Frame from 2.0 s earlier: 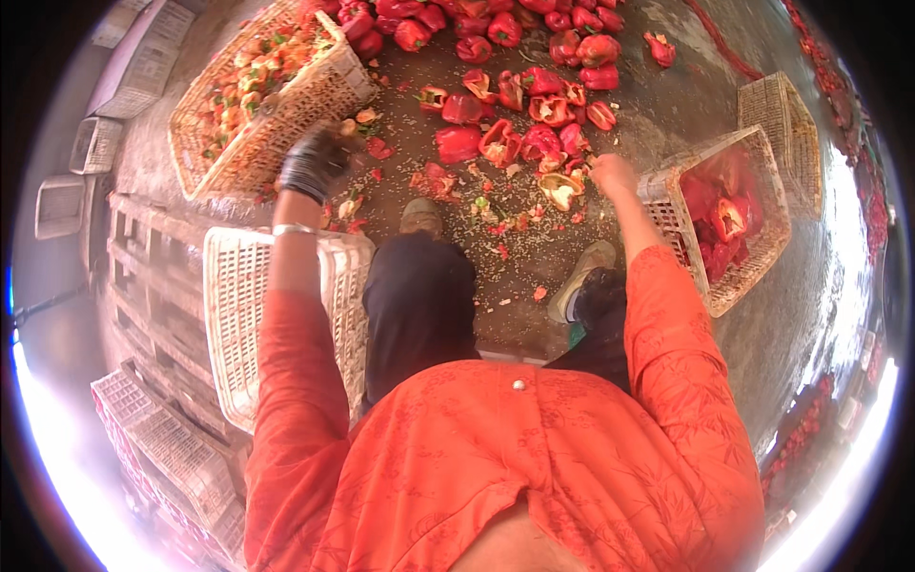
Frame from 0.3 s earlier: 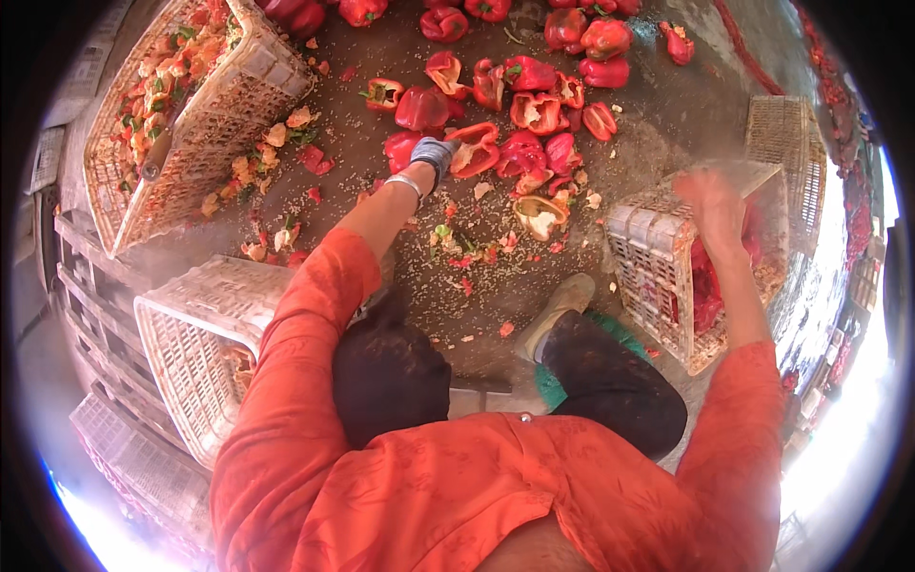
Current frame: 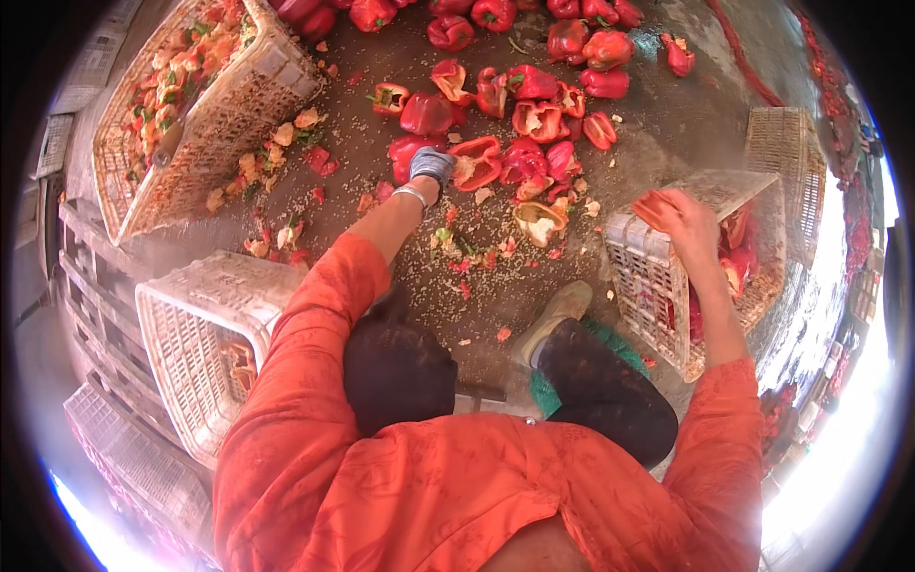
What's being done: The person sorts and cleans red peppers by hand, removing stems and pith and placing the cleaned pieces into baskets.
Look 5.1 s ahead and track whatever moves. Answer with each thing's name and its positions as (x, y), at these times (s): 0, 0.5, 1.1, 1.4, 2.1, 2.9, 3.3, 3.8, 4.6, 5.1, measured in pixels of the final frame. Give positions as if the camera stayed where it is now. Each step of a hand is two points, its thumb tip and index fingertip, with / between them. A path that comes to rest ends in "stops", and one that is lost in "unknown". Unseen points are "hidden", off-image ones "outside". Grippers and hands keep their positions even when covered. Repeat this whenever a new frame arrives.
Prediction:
split red pepper: (476, 162) (460, 199) (525, 212) (610, 286) (610, 365) (672, 258) (610, 243) (620, 256) (597, 328) (591, 342)
small red pepper piece: (652, 212) (300, 162) (55, 218) hidden hidden hidden hidden hidden hidden hidden
left hand: (453, 161)/(449, 165) (432, 186)/(432, 186) (524, 204)/(485, 137) (577, 282)/(549, 193) (640, 341)/(646, 261) (602, 244)/(655, 161) (609, 201)/(606, 156) (589, 254)/(597, 155) (592, 286)/(622, 199) (605, 277)/(603, 196)
right hand: (662, 210)/(660, 200) (420, 52)/(422, 18) (563, 230)/(550, 176) (641, 265)/(632, 206) (674, 247)/(650, 231) (635, 255)/(665, 206) (610, 278)/(630, 219) (614, 260)/(622, 212) (617, 270)/(610, 233) (614, 284)/(626, 246)

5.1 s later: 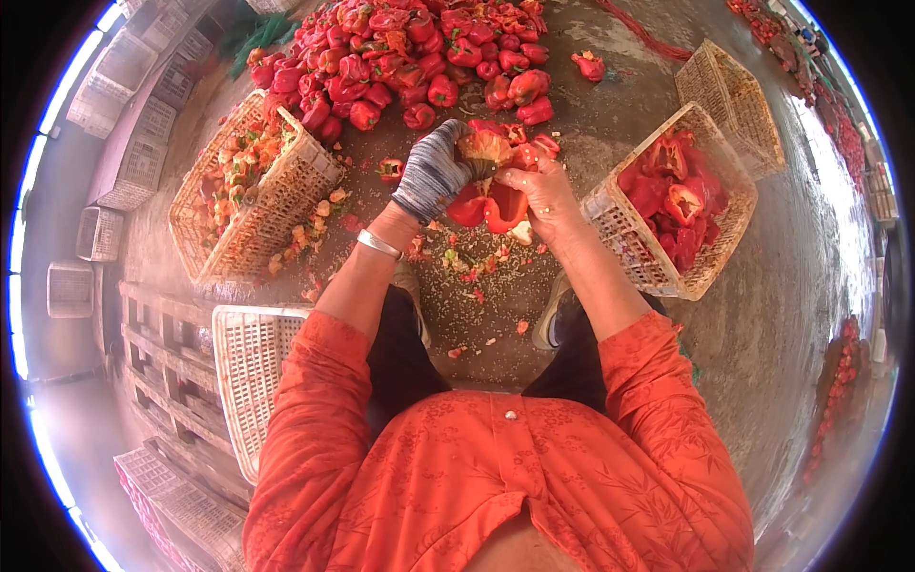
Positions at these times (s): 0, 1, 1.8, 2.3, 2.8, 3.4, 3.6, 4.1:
split red pepper: (489, 193) (509, 209) (517, 215) (504, 188) (487, 172) (521, 120) (507, 141) (624, 119)
pepper core with red flesh: hidden hidden hidden (444, 126) (451, 124) (455, 86) hidden hidden
left hand: (494, 170)/(473, 134) (502, 174)/(502, 157) (504, 173)/(498, 163) (425, 99)/(442, 109) (429, 101)/(452, 111) (434, 95)/(470, 97) (442, 99)/(472, 99) (370, 89)/(405, 88)
right hand: (502, 172)/(500, 153) (518, 185)/(498, 164) (518, 189)/(497, 170) (527, 160)/(523, 138) (484, 185)/(502, 134) (523, 138)/(520, 101) (536, 141)/(531, 108) (633, 126)/(636, 115)

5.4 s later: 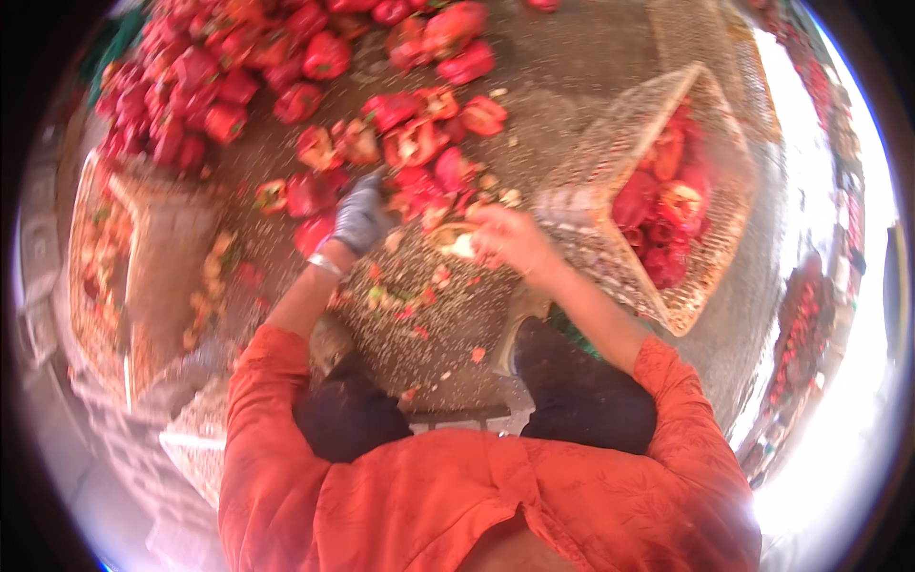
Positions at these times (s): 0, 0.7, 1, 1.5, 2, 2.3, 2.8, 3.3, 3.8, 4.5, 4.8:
small red pepper piece: hidden hidden hidden hidden hidden hidden (84, 296) (84, 296) (84, 296) (84, 296) (122, 328)
plastic basket of pepper cores: (140, 272) (140, 272) (140, 272) (140, 272) (140, 272) (140, 272) (140, 272) (140, 272) (128, 268) (149, 285) (160, 289)
pepper core with red flesh: hidden (444, 248) (440, 255) (438, 257) (441, 252) (425, 244) (450, 246) (249, 304) hidden hidden hidden
left hand: (404, 205)/(394, 174) (462, 264)/(461, 213) (454, 274)/(456, 228) (446, 278)/(446, 251) (449, 269)/(439, 246) (436, 255)/(427, 227) (452, 268)/(449, 244) (259, 327)/(251, 280) (126, 329)/(123, 329) (173, 334)/(169, 331) (116, 323)/(115, 339)
right hand: (476, 235)/(471, 220) (457, 232)/(455, 237) (458, 234)/(454, 239) (444, 268)/(448, 254) (448, 253)/(446, 255) (447, 258)/(431, 239) (470, 260)/(455, 231) (557, 185)/(547, 160) (626, 190)/(627, 191) (616, 199)/(641, 187) (612, 187)/(638, 170)

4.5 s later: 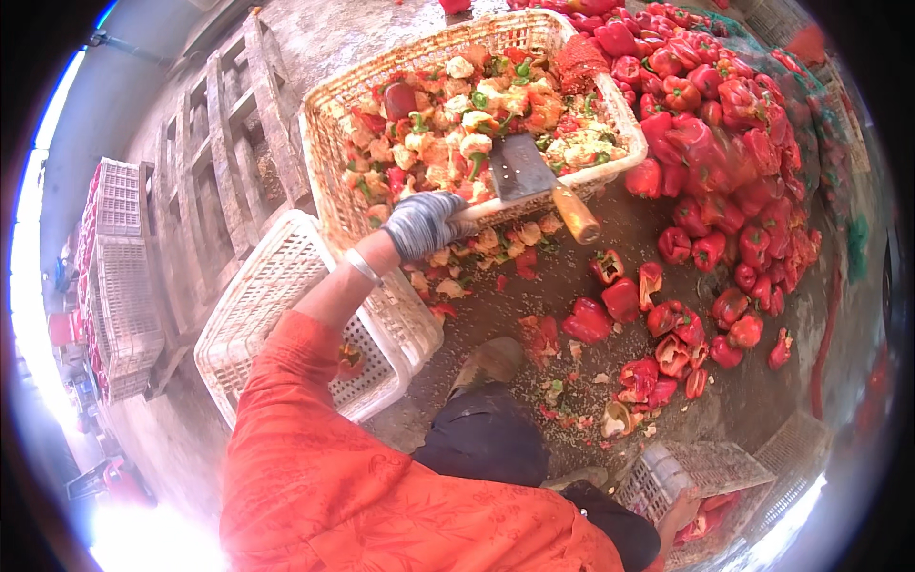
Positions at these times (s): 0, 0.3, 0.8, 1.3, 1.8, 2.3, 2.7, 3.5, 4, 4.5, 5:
red-orange pepper with green stem: (620, 299) (620, 299) (620, 299) (620, 299) (625, 305) (660, 356) (672, 423) (645, 415) (633, 413) (628, 430) (627, 436)
small red pepper piece: (399, 100) (394, 104) (386, 110) (675, 476) hidden hidden hidden hidden hidden hidden hidden
left hand: (468, 218)/(458, 203) (398, 95)/(369, 93) (372, 91)/(399, 82) (655, 480)/(691, 449) (610, 303)/(634, 286) (651, 364)/(664, 333) (654, 447)/(689, 386) (650, 410)/(662, 385) (639, 399)/(647, 390) (640, 422)/(644, 407) (645, 415)/(642, 408)
right hand: (684, 489)/(695, 495) (692, 483)/(706, 488) (683, 491)/(693, 491) (689, 469)/(686, 449) (689, 537)/(695, 533) (663, 461)/(663, 445) (673, 425)/(661, 409) (637, 414)/(644, 396) (629, 415)/(641, 410) (628, 424)/(642, 416) (631, 425)/(645, 418)

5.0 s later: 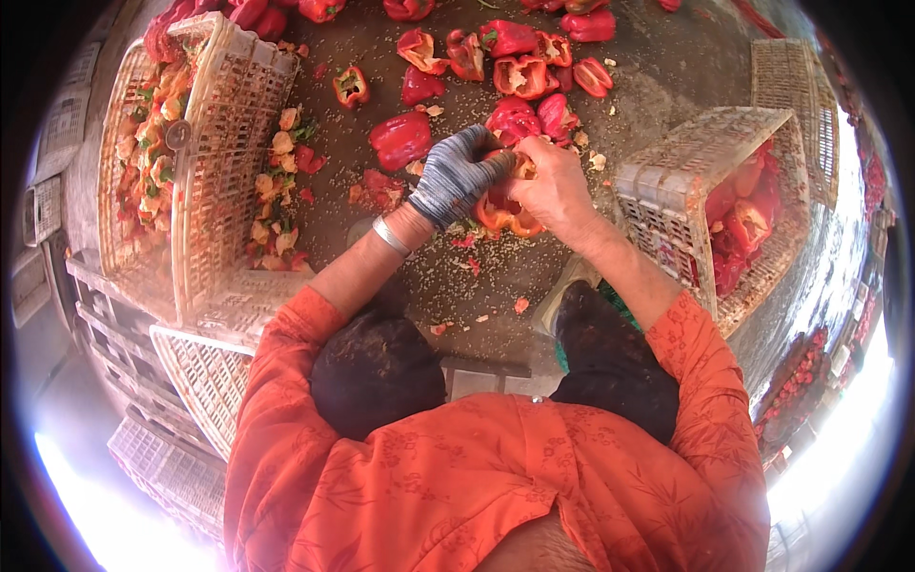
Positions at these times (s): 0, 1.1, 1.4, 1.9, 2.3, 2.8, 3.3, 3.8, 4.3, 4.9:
red-orange pepper with green stem: (508, 200) (504, 210) (502, 216) (507, 209) (518, 218) (503, 207) (504, 221) (492, 246) (481, 219) (743, 191)
pale pepper core with stem: hidden hidden hidden hidden (534, 162) (531, 151) (527, 152) (522, 171) (536, 160) (551, 147)
left hand: (510, 159)/(505, 153) (494, 154)/(499, 153) (502, 162)/(506, 158) (497, 166)/(504, 165) (533, 190)/(519, 166) (512, 182)/(501, 148) (519, 187)/(504, 153) (514, 206)/(512, 190) (486, 181)/(496, 184) (462, 163)/(480, 171)
right hand: (505, 183)/(518, 161) (518, 160)/(509, 151) (495, 200)/(510, 162) (535, 143)/(522, 156) (545, 128)/(523, 141) (512, 164)/(518, 150) (511, 162)/(514, 162) (529, 164)/(530, 138) (497, 249)/(495, 215) (742, 195)/(736, 180)

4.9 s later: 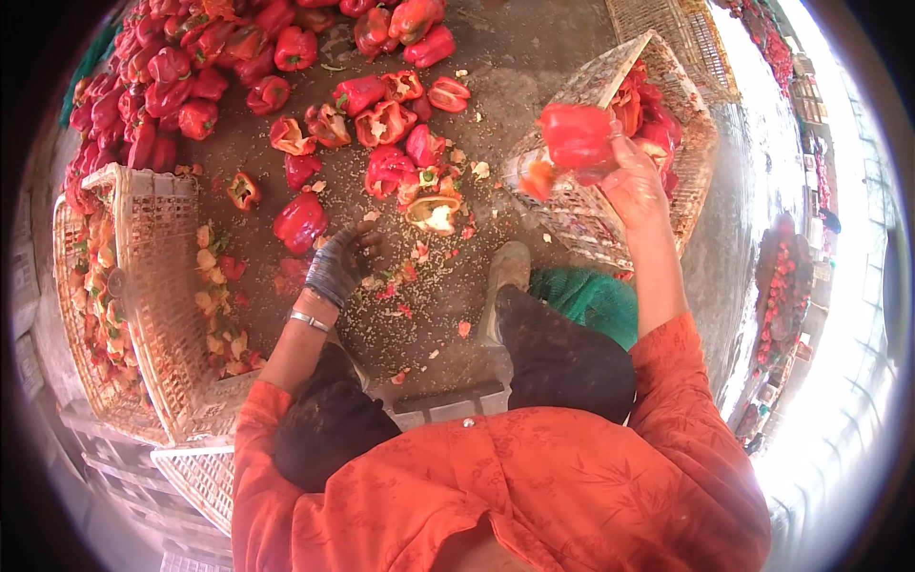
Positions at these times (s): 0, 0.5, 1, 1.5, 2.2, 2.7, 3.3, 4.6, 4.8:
glossy red pepper: (300, 222) (300, 222) (306, 209) (367, 231) (389, 219) (379, 222) (379, 240) (651, 166) hidden
left hand: (350, 228)/(369, 227) (311, 227)/(305, 221) (302, 221)/(290, 203) (333, 216)/(372, 219) (393, 239)/(380, 225) (360, 231)/(346, 219) (372, 235)/(367, 215) (340, 244)/(338, 236) (344, 247)/(339, 236)
right hand: (612, 138)/(603, 127) (703, 176)/(704, 169) (425, 219)/(416, 210) (386, 232)/(378, 196) (403, 231)/(395, 204) (395, 229)/(393, 200) (400, 237)/(391, 216) (676, 161)/(677, 154) (587, 128)/(583, 107)

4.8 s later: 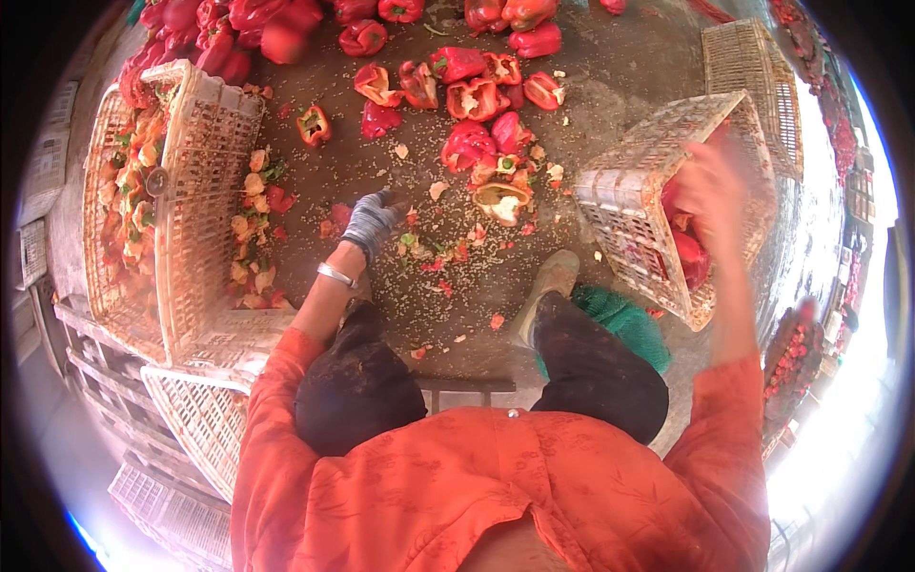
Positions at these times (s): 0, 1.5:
torn crimson pepper: (467, 146) (456, 173)
left hand: (407, 208)/(403, 196) (447, 182)/(443, 164)
right hand: (682, 170)/(682, 149) (463, 177)/(457, 159)

